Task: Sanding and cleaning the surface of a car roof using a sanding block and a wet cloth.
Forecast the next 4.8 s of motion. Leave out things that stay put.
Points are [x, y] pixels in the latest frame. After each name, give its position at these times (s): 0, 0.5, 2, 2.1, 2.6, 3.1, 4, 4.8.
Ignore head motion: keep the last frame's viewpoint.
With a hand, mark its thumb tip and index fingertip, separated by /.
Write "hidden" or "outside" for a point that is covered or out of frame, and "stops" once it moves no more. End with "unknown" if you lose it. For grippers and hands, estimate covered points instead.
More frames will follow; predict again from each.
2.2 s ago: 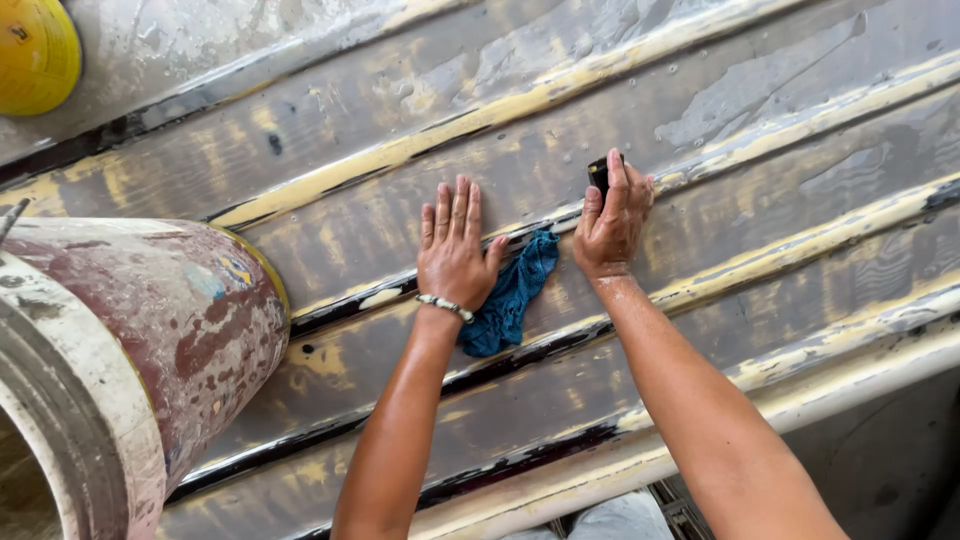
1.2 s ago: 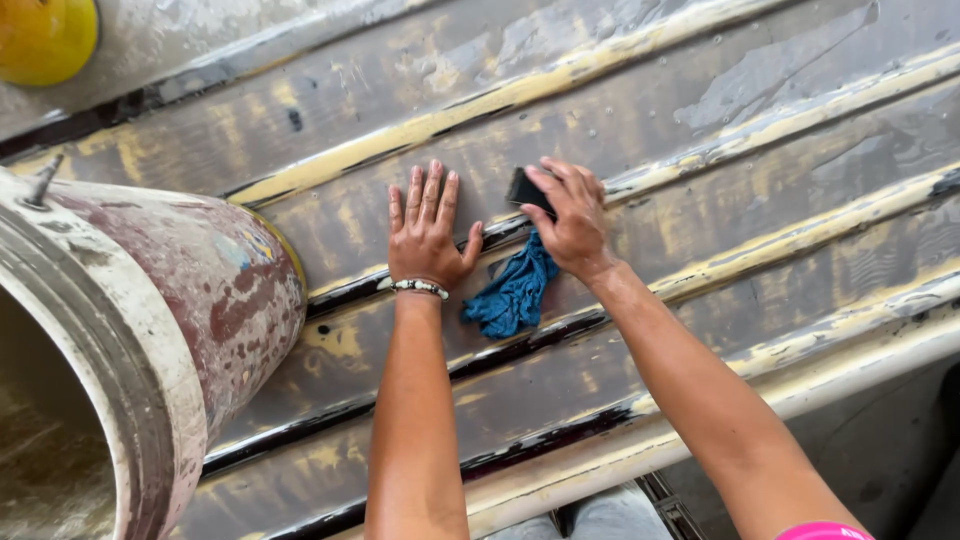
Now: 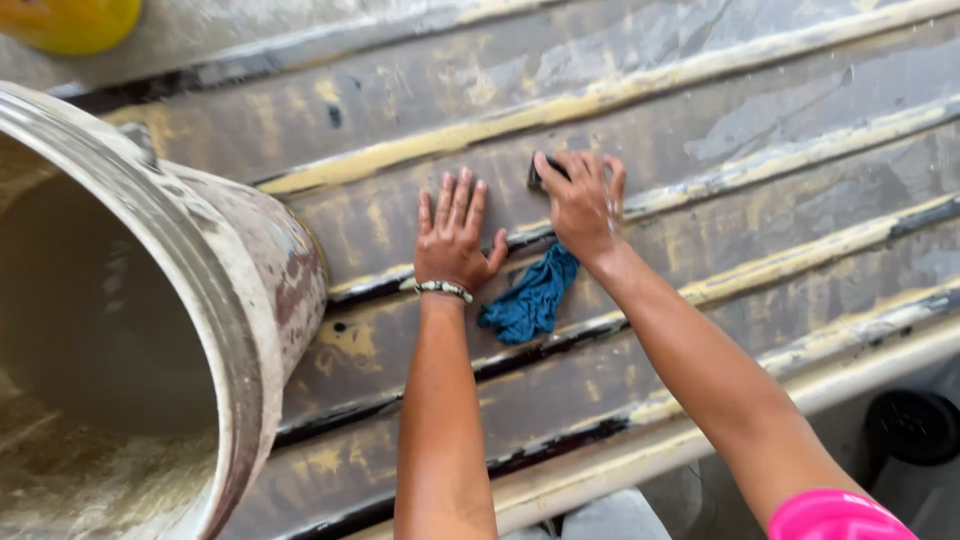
black sanding block: [545, 172] [546, 200] [549, 147] [552, 179] [553, 128] [545, 163] [551, 194] [616, 147]
left hand: [502, 234]/[479, 183] [502, 226]/[479, 175] [502, 229]/[478, 179] [501, 228]/[477, 178] [501, 231]/[478, 181] [498, 226]/[475, 175] [495, 229]/[471, 178] [596, 228]/[585, 176]
right hand: [555, 203]/[538, 172] [551, 213]/[536, 187] [550, 165]/[544, 142] [552, 185]/[545, 166] [543, 153]/[542, 148] [542, 185]/[533, 168] [551, 210]/[545, 193] [610, 150]/[619, 133]

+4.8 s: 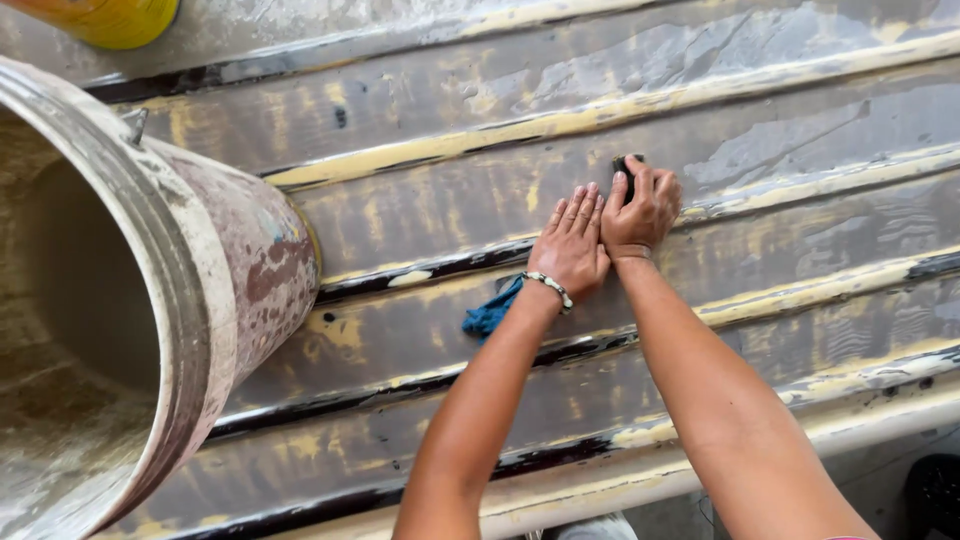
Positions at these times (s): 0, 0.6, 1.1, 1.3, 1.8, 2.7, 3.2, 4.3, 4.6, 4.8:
black sanding block: [627, 172] [630, 173] [625, 173] [626, 176] [620, 171] [407, 191] [398, 191] [500, 208] [538, 208] [560, 158]
left hand: [601, 249]/[595, 197] [532, 222]/[481, 174] [543, 246]/[536, 194] [451, 240]/[403, 195] [471, 225]/[425, 179] [407, 237]/[374, 203] [408, 241]/[373, 198] [408, 238]/[380, 197] [417, 230]/[396, 198] [418, 230]/[398, 200]
right hand: [621, 174]/[632, 159] [620, 176]/[630, 160] [618, 175]/[627, 158] [617, 178]/[628, 161] [610, 176]/[620, 158] [416, 215]/[403, 190] [402, 208]/[387, 195] [509, 212]/[492, 204] [549, 213]/[542, 193] [549, 179]/[558, 157]

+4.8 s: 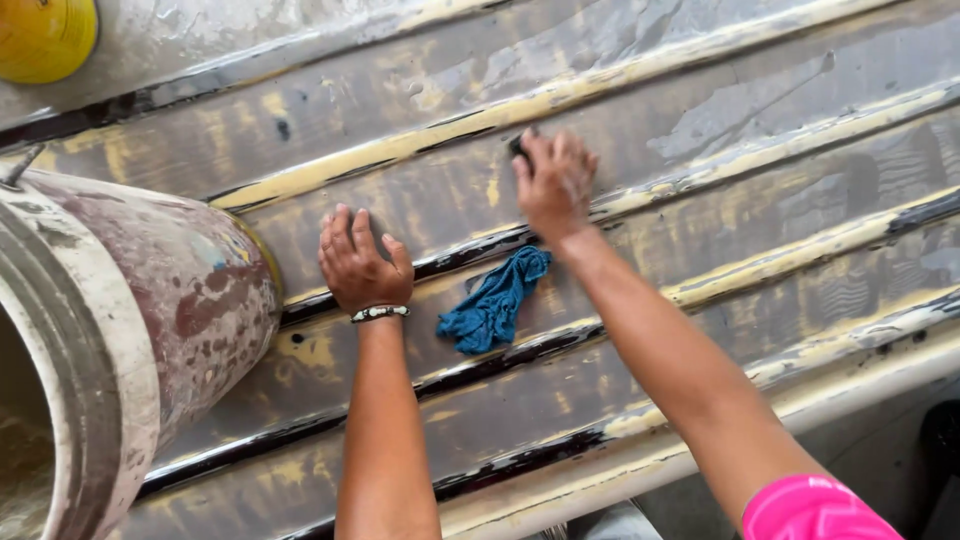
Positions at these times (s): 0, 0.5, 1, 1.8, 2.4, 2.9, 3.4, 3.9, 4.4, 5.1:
black sanding block: [522, 147] [475, 179] [566, 120] [556, 161] [591, 175] [663, 100] [639, 160] [675, 110] [662, 122] [542, 393]
blue cloth: [494, 305] [494, 305] [494, 305] [494, 305] [494, 305] [494, 305] [494, 305] [494, 305] [494, 305] [473, 303]
left hand: [388, 240]/[363, 213] [440, 210]/[384, 192] [497, 224]/[481, 183] [495, 219]/[481, 177] [496, 218]/[482, 175] [498, 221]/[485, 179] [497, 221]/[483, 179] [501, 222]/[485, 180] [506, 220]/[488, 176] [460, 328]/[473, 295]
right hand: [514, 170]/[521, 146] [487, 190]/[486, 167] [550, 149]/[552, 128] [548, 180]/[541, 156] [599, 179]/[592, 161] [648, 130]/[651, 113] [641, 163]/[647, 139] [671, 126]/[676, 105] [656, 130]/[668, 113] [556, 386]/[552, 372]

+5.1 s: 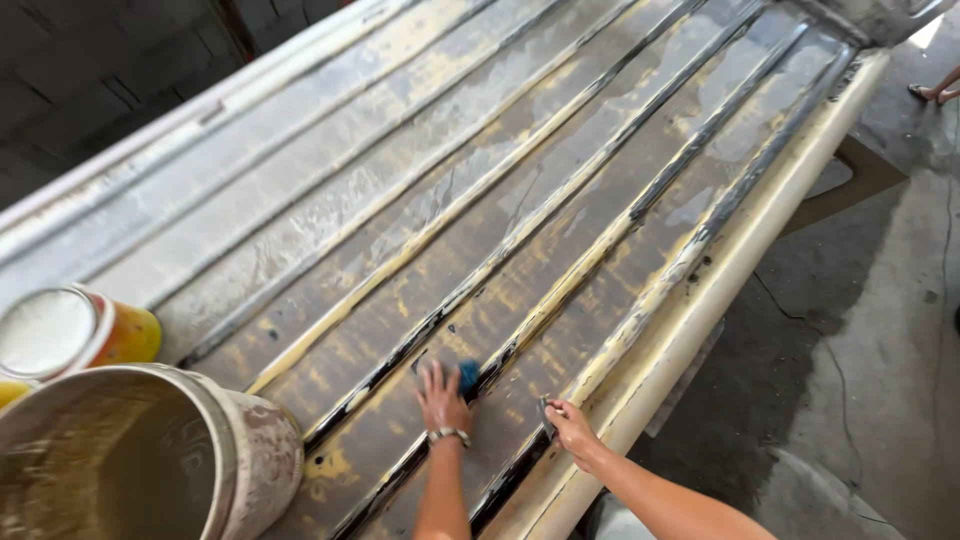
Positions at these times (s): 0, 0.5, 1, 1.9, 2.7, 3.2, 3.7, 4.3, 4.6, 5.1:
black sanding block: [546, 415] [434, 431] [316, 468] [233, 477] [235, 498] [347, 370] [375, 307] [480, 298] [492, 299] [494, 278]
blue cloth: [462, 376] [440, 475] outside hidden hidden [265, 448] [372, 349] [456, 335] [494, 305] [485, 258]
left hand: [458, 395]/[455, 367] [436, 463]/[426, 446] [308, 527]/[291, 524] [273, 456]/[266, 441] [238, 537]/[222, 534] [272, 435]/[251, 432] [370, 330]/[358, 338] [431, 314]/[433, 303] [502, 299]/[483, 292] [476, 248]/[473, 240]
right hand: [550, 402]/[546, 397] [431, 429]/[426, 426] [320, 481]/[302, 455] [249, 489]/[236, 473] [238, 515]/[223, 487] [343, 353]/[334, 340] [387, 288]/[376, 285] [485, 280]/[477, 273] [487, 291]/[477, 297] [453, 277]/[450, 281]

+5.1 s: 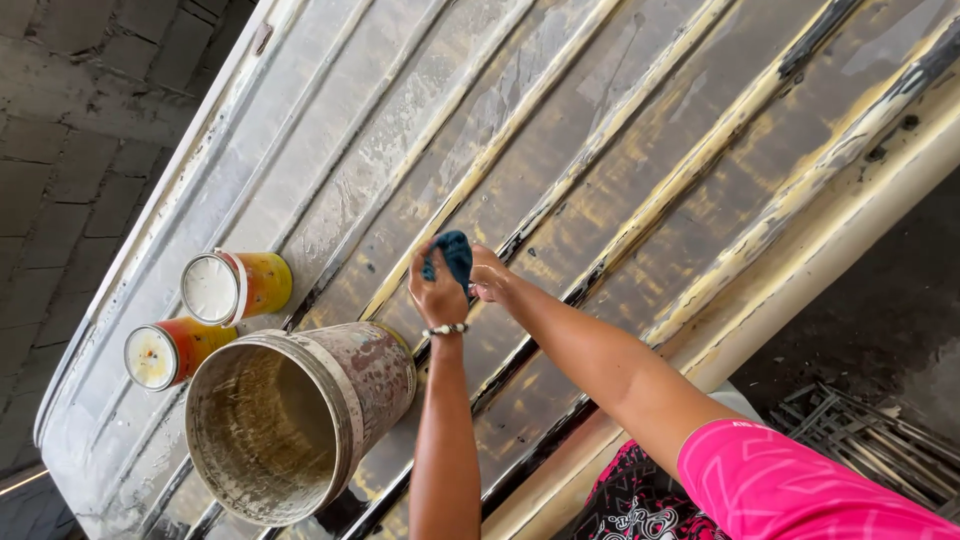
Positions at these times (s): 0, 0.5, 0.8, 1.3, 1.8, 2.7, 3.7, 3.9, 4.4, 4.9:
black sanding block: [491, 248] [493, 223] [494, 208] [583, 175] [588, 176] [595, 173] stops
blue cloth: [450, 260] [446, 198] [479, 237] [480, 212] [590, 80] [580, 78] [526, 171] [524, 184] [547, 139] [581, 123]
left hand: [438, 250]/[435, 237] [426, 164]/[438, 194] [469, 237]/[452, 225] [491, 211]/[460, 190] [587, 87]/[577, 56] [577, 84]/[571, 57] [527, 166]/[524, 148] [532, 185]/[524, 163] [548, 140]/[545, 117] [585, 132]/[583, 104]
right hand: [447, 249]/[446, 251] [427, 195]/[416, 200] [488, 214]/[487, 194] [580, 187]/[579, 163] [581, 185]/[580, 161] [589, 183]/[588, 157] stops

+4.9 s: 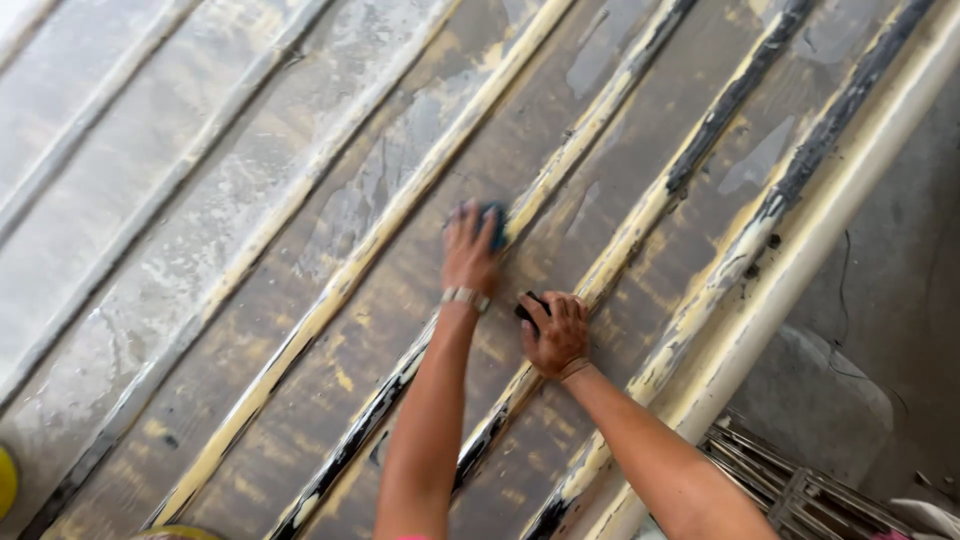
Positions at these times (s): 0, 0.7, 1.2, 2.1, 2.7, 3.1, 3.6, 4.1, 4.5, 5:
black sanding block: [531, 307] [523, 312] [498, 204] [473, 249] [458, 268] [453, 282] [490, 223] [476, 242] [478, 233] [473, 249]
blue cloth: [486, 225] [490, 380] stops
left hand: [496, 244]/[491, 211] [355, 360]/[292, 361] [364, 362]/[297, 366] [362, 362]/[297, 361] [360, 360]/[297, 361] [360, 362]/[297, 361] [365, 359]/[302, 358] [359, 361]/[296, 361] [361, 360]/[298, 361] [373, 359]/[310, 349]
right hand: [524, 322]/[522, 292] [518, 321]/[514, 294] [500, 213]/[484, 184] [475, 265]/[459, 251] [462, 275]/[444, 264] [457, 278]/[446, 267] [498, 231]/[481, 217] [479, 242]/[468, 232] [485, 246]/[470, 230] [481, 259]/[466, 241]

